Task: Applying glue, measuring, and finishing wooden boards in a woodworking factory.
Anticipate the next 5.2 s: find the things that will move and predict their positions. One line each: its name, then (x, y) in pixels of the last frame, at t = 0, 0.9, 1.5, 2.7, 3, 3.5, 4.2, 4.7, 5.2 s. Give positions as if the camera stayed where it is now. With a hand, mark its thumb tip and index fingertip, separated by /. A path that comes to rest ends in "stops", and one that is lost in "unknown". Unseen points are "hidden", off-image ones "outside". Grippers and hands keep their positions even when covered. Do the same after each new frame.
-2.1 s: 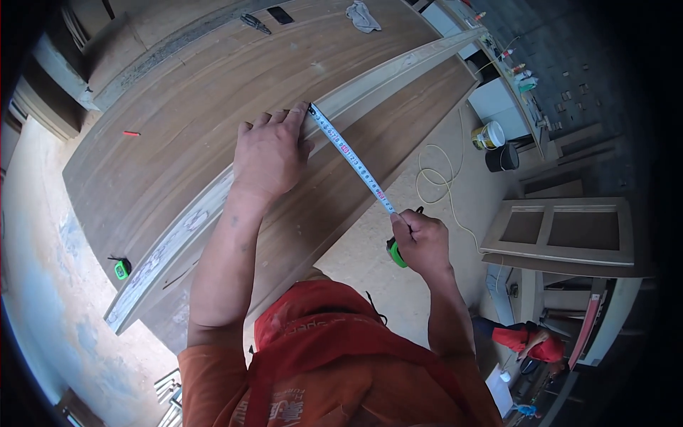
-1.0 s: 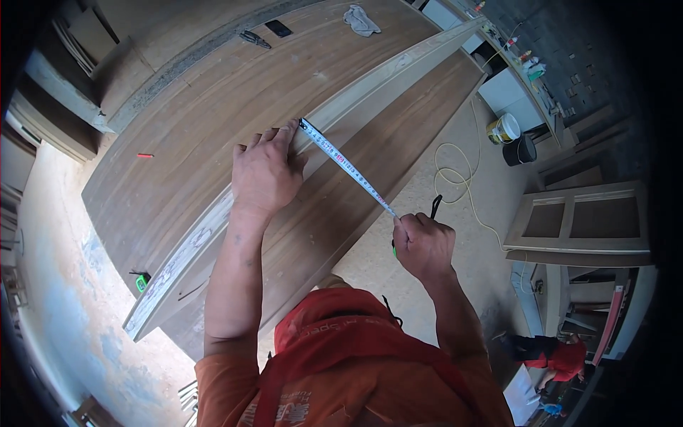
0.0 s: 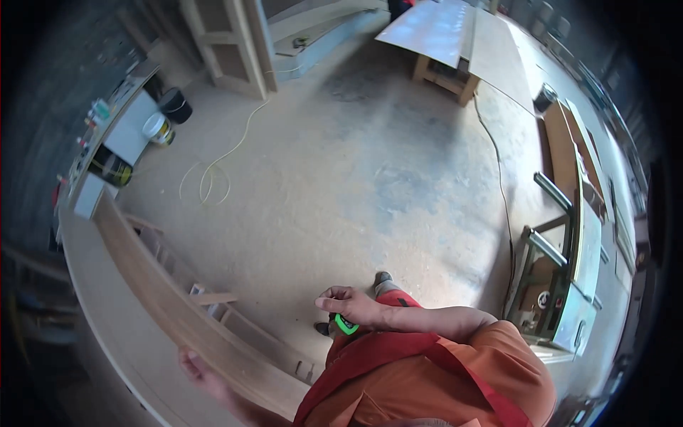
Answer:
green tape measure: (345, 321) (498, 140) (534, 114) hidden hidden hidden hidden hidden (499, 20)
left hand: (194, 356)/(188, 350) (499, 127)/(505, 137) (535, 111)/(537, 116) (536, 92)/(535, 93) (524, 81)/(522, 82) (520, 47)/(519, 48) (513, 38)/(512, 39) (507, 21)/(506, 22) (498, 18)/(498, 19)
right hand: (317, 303)/(319, 303) (526, 161)/(527, 165) (559, 146)/(560, 152) (558, 83)/(557, 85) (551, 77)/(552, 79) (541, 54)/(540, 56) (537, 49)/(538, 52) (526, 41)/(526, 42) (520, 23)/(520, 23)

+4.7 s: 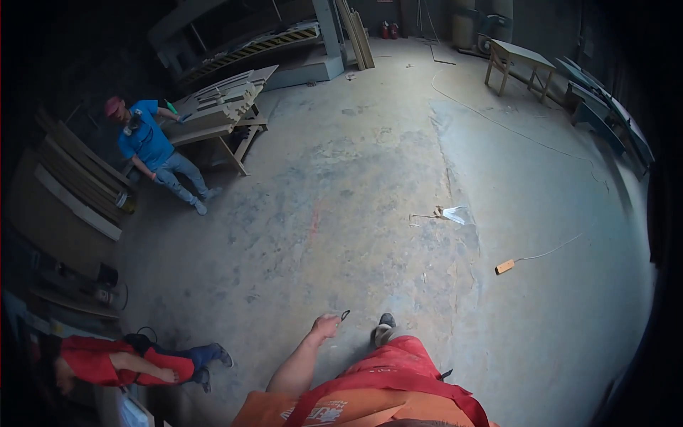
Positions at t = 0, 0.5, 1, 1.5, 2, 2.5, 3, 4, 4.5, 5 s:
green tape measure: hidden (312, 287) (322, 92) (305, 73) (294, 46) (269, 53) (230, 72) (189, 95) stops
wooden block with blue-gray face: hidden hidden hidden hidden hidden hidden hidden (188, 126) (192, 134) (202, 104)
left hand: (336, 323)/(336, 325) (320, 260)/(323, 267) (322, 89)/(325, 95) (301, 73)/(307, 74) (292, 46)/(297, 48) (268, 54)/(272, 54) (233, 71)/(231, 75) (205, 118)/(206, 119) (193, 143)/(195, 146) (209, 105)/(210, 106)
right hand: (439, 375)/(441, 376) (442, 177)/(443, 182) (391, 119)/(393, 122) (367, 56)/(368, 57) (334, 63)/(336, 64) (304, 47)/(306, 47) (275, 56)/(275, 57) (223, 81)/(224, 81) stops

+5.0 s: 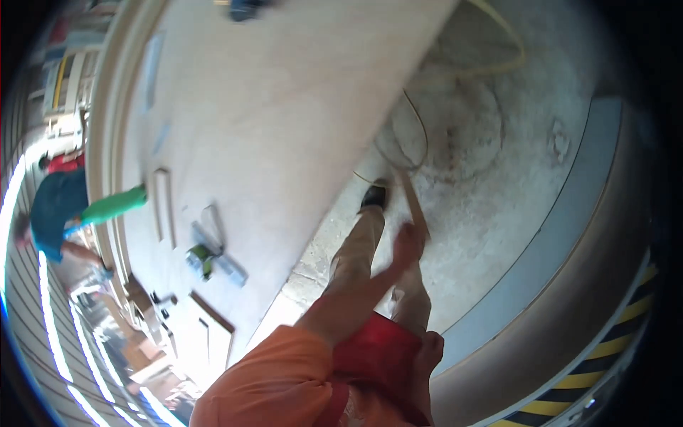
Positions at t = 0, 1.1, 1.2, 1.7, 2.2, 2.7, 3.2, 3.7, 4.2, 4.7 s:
wooden block with blue-gray face: (413, 205) (221, 351) (223, 348) (223, 347) (228, 343) (232, 342) (232, 342) (232, 342) (230, 346) (222, 348)
small metal blade: (161, 138) (161, 138) (161, 138) (161, 138) (161, 138) (161, 138) (185, 114) (186, 338) (205, 340) hidden
left hand: (399, 223)/(397, 223) (241, 352)/(256, 349) (242, 355)/(257, 352) (239, 356)/(220, 349) (242, 357)/(220, 348) (243, 373)/(215, 365) (224, 370)/(204, 364) (236, 364)/(216, 355) (234, 356)/(221, 351) (210, 356)/(191, 344)
right hand: (429, 331)/(434, 328) (232, 347)/(215, 342) (236, 343)/(216, 336) (247, 337)/(223, 327) (244, 339)/(223, 330) (176, 170)/(179, 155) (198, 107)/(202, 97) (196, 325)/(193, 324) (220, 334)/(215, 333) (221, 344)/(206, 331)

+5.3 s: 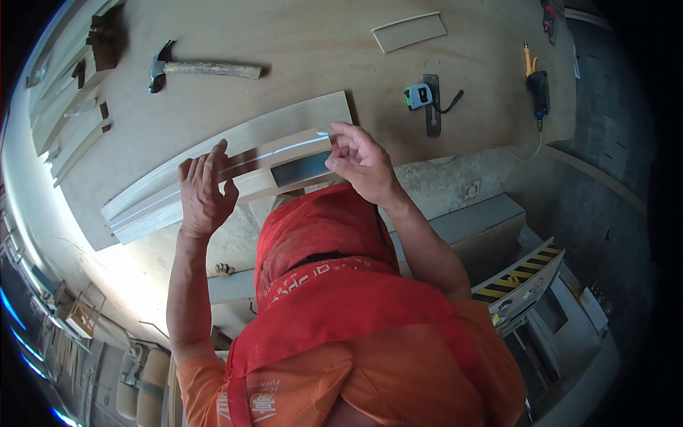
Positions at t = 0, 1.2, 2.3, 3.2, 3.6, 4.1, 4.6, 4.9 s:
long thin wooden strip: (213, 174) (175, 205) (207, 185) (230, 166) (231, 165) (235, 172) (236, 173) (236, 166)
left hand: (224, 180)/(223, 140) (154, 217)/(151, 223) (202, 195)/(202, 168) (235, 184)/(254, 150) (235, 183)/(256, 150) (236, 183)/(257, 155) (234, 184)/(256, 157) (235, 184)/(253, 152)
right hand: (332, 161)/(335, 131) (317, 204)/(330, 163) (327, 172)/(320, 150) (321, 175)/(314, 153) (316, 179)/(310, 156) stops

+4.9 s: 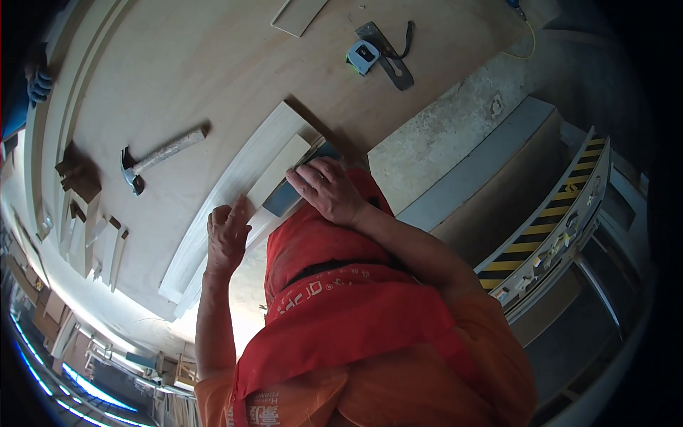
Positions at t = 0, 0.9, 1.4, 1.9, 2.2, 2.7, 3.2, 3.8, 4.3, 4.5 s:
long thin wooden strip: (237, 213) (237, 209) (237, 207) (238, 205) (242, 202) (245, 206) (238, 212) (249, 230) (248, 222) (248, 213)
blue pneumatic nail gun: (514, 4) (514, 4) (514, 4) (514, 4) (514, 4) (514, 4) (514, 4) outside (490, 29) (421, 119)
left hand: (245, 229)/(242, 197) (247, 225)/(243, 196) (249, 221)/(245, 195) (249, 220)/(244, 195) (257, 218)/(248, 191) (308, 184)/(284, 152) (303, 190)/(283, 157) (302, 195)/(288, 161) (302, 191)/(286, 158) (306, 188)/(290, 155)
right hand: (306, 192)/(290, 173) (304, 191)/(293, 174) (304, 190)/(294, 174) (304, 188)/(293, 171) (305, 186)/(293, 168) (305, 182)/(294, 165) (381, 94)/(384, 68) outside (488, 16)/(490, 20) (451, 80)/(444, 80)

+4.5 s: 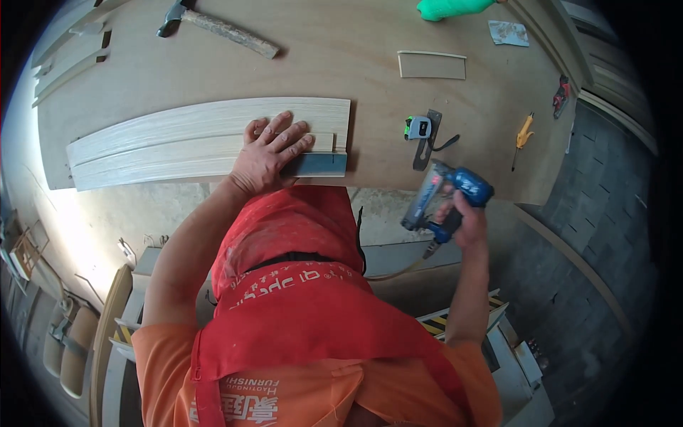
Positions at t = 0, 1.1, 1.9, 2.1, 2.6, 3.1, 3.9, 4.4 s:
wooden block with blue-gray face: (305, 164) (306, 166) (308, 166) (308, 166) (283, 166) (94, 186) (91, 184) (86, 185)
blue pneumatic nail gun: (448, 200) (335, 154) (339, 155) (336, 159) (378, 162) (206, 241) (58, 169) (67, 202)
right hand: (458, 190)/(451, 186) (365, 167)/(370, 153) (371, 174)/(371, 151) (369, 172)/(372, 151) (398, 148)/(397, 143) (268, 212)/(270, 208) (109, 165)/(115, 153) (110, 210)/(111, 197)

